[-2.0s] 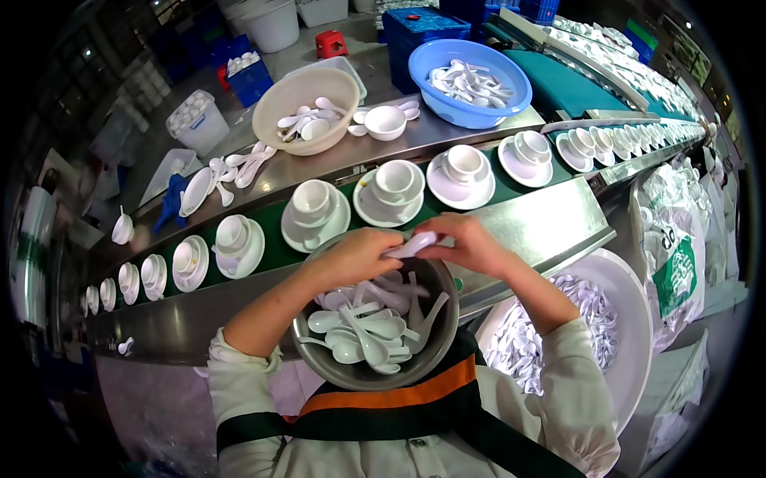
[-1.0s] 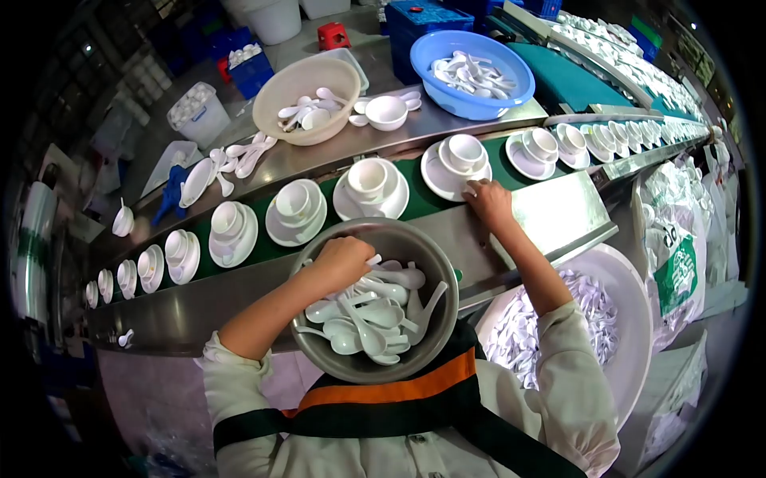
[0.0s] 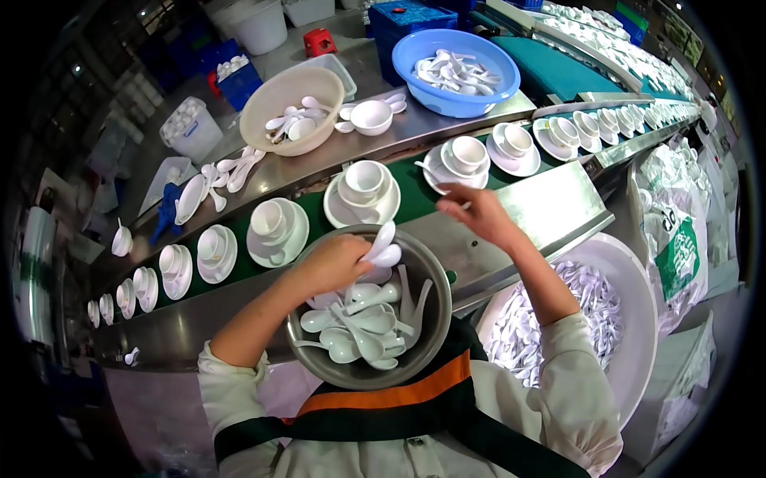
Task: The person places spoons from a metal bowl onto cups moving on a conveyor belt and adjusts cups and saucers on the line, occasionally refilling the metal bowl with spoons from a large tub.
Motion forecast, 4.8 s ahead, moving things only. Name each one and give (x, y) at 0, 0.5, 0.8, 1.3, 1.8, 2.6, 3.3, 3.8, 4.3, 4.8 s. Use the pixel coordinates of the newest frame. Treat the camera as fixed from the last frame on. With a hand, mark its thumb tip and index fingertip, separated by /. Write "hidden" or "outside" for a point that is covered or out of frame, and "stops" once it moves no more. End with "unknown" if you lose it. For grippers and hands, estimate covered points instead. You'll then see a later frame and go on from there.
white ceramic spoon: (382, 240) (472, 177) (438, 187) (438, 187) (438, 187) (438, 187) hidden hidden hidden hidden
white ceramic spoon: (387, 257) (378, 261) (412, 254) (476, 185) hidden hidden hidden hidden hidden hidden
bunch of white spoons: hidden hidden hidden hidden hidden (393, 262) (367, 230) (392, 205) (348, 195) (376, 196)
left hand: (371, 269)/(363, 260) (369, 271)/(363, 267) (402, 265)/(397, 261) (375, 287)/(370, 271) (400, 256)/(392, 250) (385, 274)/(381, 262) (379, 220)/(380, 222) (406, 191)/(411, 198) (355, 173)/(358, 187) (386, 174)/(394, 186)
right hand: (443, 207)/(441, 190) (484, 188)/(486, 183) (449, 196)/(452, 183) (475, 189)/(473, 181) (410, 259)/(400, 234) (409, 270)/(397, 247) (439, 193)/(444, 190) (403, 241)/(399, 222) (446, 195)/(443, 193) (409, 203)/(404, 199)

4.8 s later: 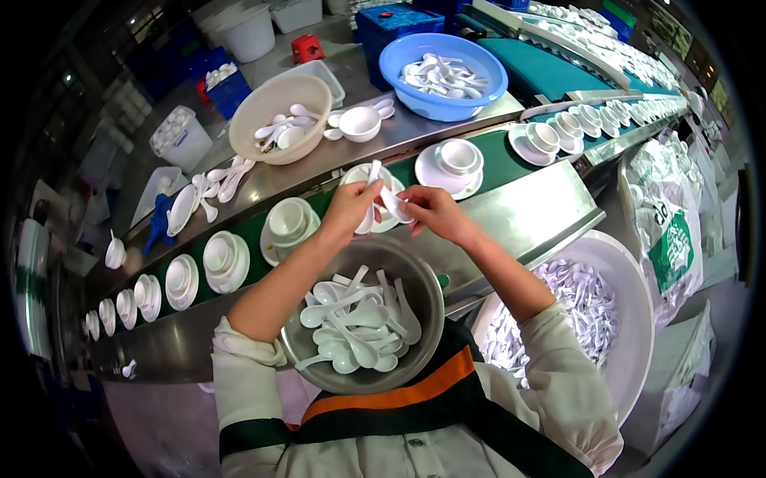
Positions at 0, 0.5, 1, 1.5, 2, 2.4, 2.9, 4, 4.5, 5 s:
bunch of white spoons: (370, 201) (402, 197) hidden hidden hidden hidden hidden hidden hidden hidden
white ceramic spoon: hidden hidden hidden hidden (389, 241) (420, 196) (420, 196) (420, 196) hidden hidden
white ceramic spoon: hidden hidden hidden (360, 271) (359, 245) (372, 245) (454, 181) (396, 199) hidden hidden
white ceramic spoon: hidden hidden hidden hidden hidden hidden hidden (393, 228) (419, 196) hidden
white ceramic spoon: hidden hidden hidden hidden hidden hidden hidden (396, 290) (390, 248) (404, 236)
white cup and saucer set: (534, 143) (534, 143) (480, 162) (428, 175) (378, 194) (378, 194) (378, 194) (378, 194) hidden hidden
left hand: (379, 179)/(388, 191) (393, 190)/(399, 191) (364, 331)/(370, 292) (367, 276)/(362, 269) (369, 253)/(367, 253) (384, 253)/(381, 257) (374, 291)/(370, 261) (390, 256)/(388, 250) (369, 217)/(366, 213) (369, 205)/(365, 203)
right hand: (402, 207)/(397, 204) (419, 206)/(412, 200) (495, 174)/(497, 176) (440, 195)/(444, 193) (406, 219)/(396, 211) (442, 204)/(451, 188) (474, 184)/(469, 181) (414, 230)/(410, 222) (429, 202)/(419, 191) (417, 239)/(408, 232)

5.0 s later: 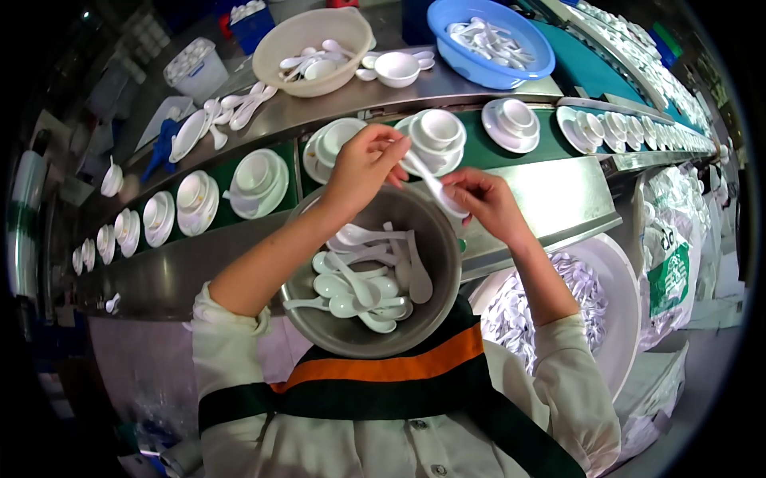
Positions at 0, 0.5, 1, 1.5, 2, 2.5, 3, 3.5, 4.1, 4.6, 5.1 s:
white ceramic spoon: (438, 189) (480, 150) hidden hidden hidden hidden hidden hidden hidden hidden hidden
bunch of white spoons: hidden (370, 244) (391, 215) (358, 204) (397, 201) (402, 169) (410, 166) (413, 162) (427, 159) (414, 161) (394, 156)
white ceramic spoon: hidden hidden hidden hidden (429, 188) (469, 152) hidden hidden hidden hidden hidden
white ceramic spoon: hidden hidden hidden hidden hidden hidden hidden (473, 162) (488, 151) (488, 151) hidden
white ceramic spoon: hidden hidden hidden hidden hidden hidden hidden hidden (469, 175) (507, 148) (458, 152)
left hand: (409, 146)/(403, 144) (350, 261)/(353, 244) (380, 226)/(384, 211) (370, 180)/(371, 186) (415, 181)/(412, 180) (420, 147)/(417, 148) (430, 136)/(428, 147) (423, 133)/(427, 150) (434, 130)/(443, 146) (422, 132)/(427, 150) (397, 126)/(404, 142)
right hand: (449, 195)/(440, 186) (480, 151)/(486, 149) (428, 209)/(423, 183) (500, 151)/(498, 152) (443, 192)/(439, 185) (487, 153)/(492, 148) (488, 155)/(484, 153) (478, 166)/(472, 163) (466, 173)/(452, 169) (508, 152)/(520, 138) (402, 179)/(403, 170)

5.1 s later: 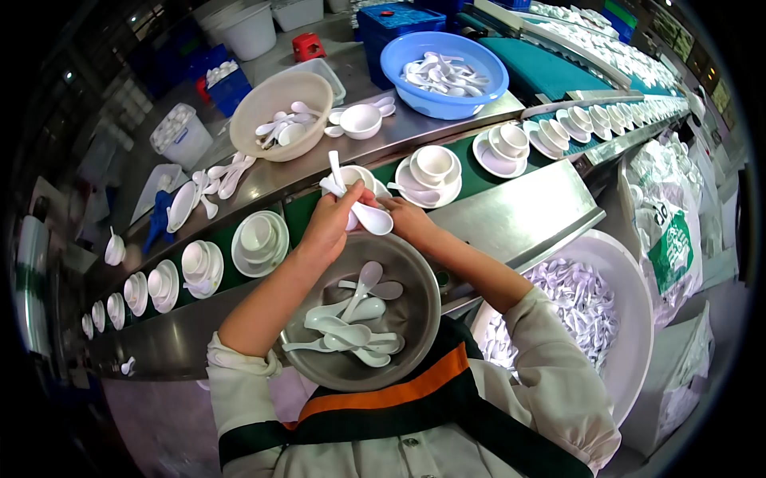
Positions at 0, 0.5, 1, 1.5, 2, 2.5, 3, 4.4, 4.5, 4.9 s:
bunch of white spoons: (361, 209) (355, 193) hidden hidden hidden hidden hidden hidden hidden hidden
bunch of white spoons: hidden hidden hidden hidden hidden hidden hidden (323, 179) (317, 180) (310, 208)
white ceramic spoon: hidden hidden hidden hidden hidden hidden hidden (354, 205) (379, 194) (440, 189)
left hand: (359, 182)/(368, 195) (364, 179)/(372, 192) (249, 241)/(248, 251) (220, 278)/(208, 268) (200, 291)/(196, 293) (287, 235)/(285, 238) (282, 250)/(277, 250) (340, 182)/(342, 183) (333, 184)/(332, 189) (316, 212)/(314, 216)
right hand: (379, 225)/(379, 217) (379, 207)/(373, 213) (414, 195)/(421, 197) (387, 211)/(389, 201) (373, 229)/(366, 215) (386, 305)/(375, 294) (378, 211)/(384, 206) (351, 206)/(349, 207) (377, 190)/(377, 188) (440, 181)/(442, 182)

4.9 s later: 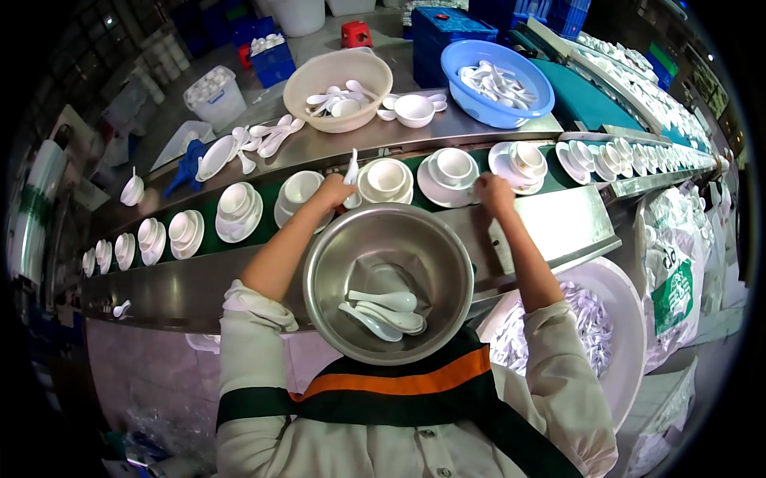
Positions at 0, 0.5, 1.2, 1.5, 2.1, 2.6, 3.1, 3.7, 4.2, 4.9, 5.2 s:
bunch of white spoons: (352, 182) (375, 172) (425, 168) hidden hidden hidden hidden hidden hidden hidden hidden
bunch of white spoons: (385, 314) (385, 314) (385, 314) (385, 314) (411, 278) (394, 272) (400, 182) (424, 201) (436, 209) (439, 231) (439, 237)
left hand: (357, 186)/(353, 190) (373, 192)/(374, 193) (436, 168)/(439, 175) (419, 258)/(416, 234) (376, 290)/(385, 280) (383, 277)/(390, 265) (411, 186)/(408, 198) (432, 208)/(426, 221) (441, 222)/(435, 231) (432, 223)/(423, 232) (431, 229)/(422, 238)
right hand: (479, 181)/(481, 182) (405, 178)/(397, 155) (440, 189)/(434, 178) (491, 183)/(491, 184) (423, 274)/(412, 244) (496, 200)/(493, 184) (466, 193)/(453, 191) (451, 205)/(446, 186) (494, 186)/(492, 189) (493, 197)/(490, 203) (483, 192)/(481, 202)

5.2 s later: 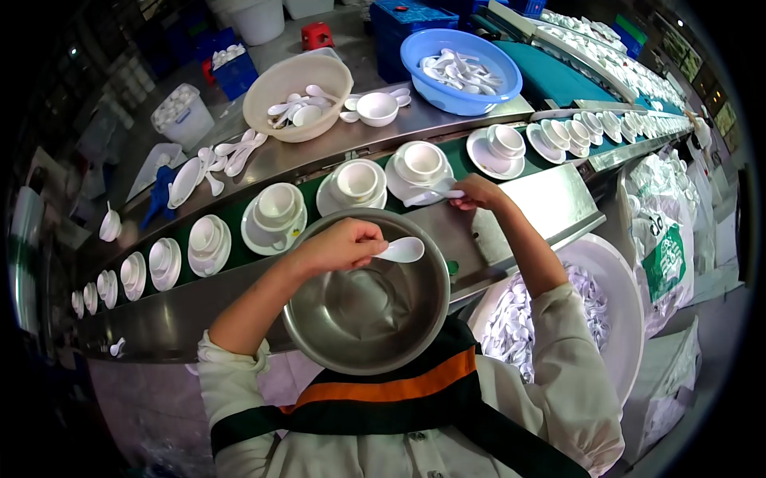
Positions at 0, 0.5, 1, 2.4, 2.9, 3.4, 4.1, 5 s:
round metal bowl: (366, 292) (366, 292) (366, 292) (531, 304) (536, 339) (515, 338) (534, 298) (226, 290)
bunch of white spoons: (400, 251) (374, 245) (366, 160) hidden hidden hidden hidden hidden
white ceramic spoon: (440, 195) (418, 196) hidden hidden hidden hidden hidden hidden
left hand: (386, 246)/(377, 258) (360, 243)/(354, 254) (359, 169)/(363, 170) (514, 302)/(517, 276) (535, 329)/(521, 312) (504, 333)/(504, 330) (479, 299)/(477, 307) (218, 288)/(216, 264)
right hand: (446, 188)/(446, 199) (431, 187)/(424, 187) (433, 148)/(422, 142) (571, 361)/(572, 366) (560, 335)/(575, 331) (508, 350)/(510, 345) (644, 294)/(648, 287) (311, 148)/(305, 132)

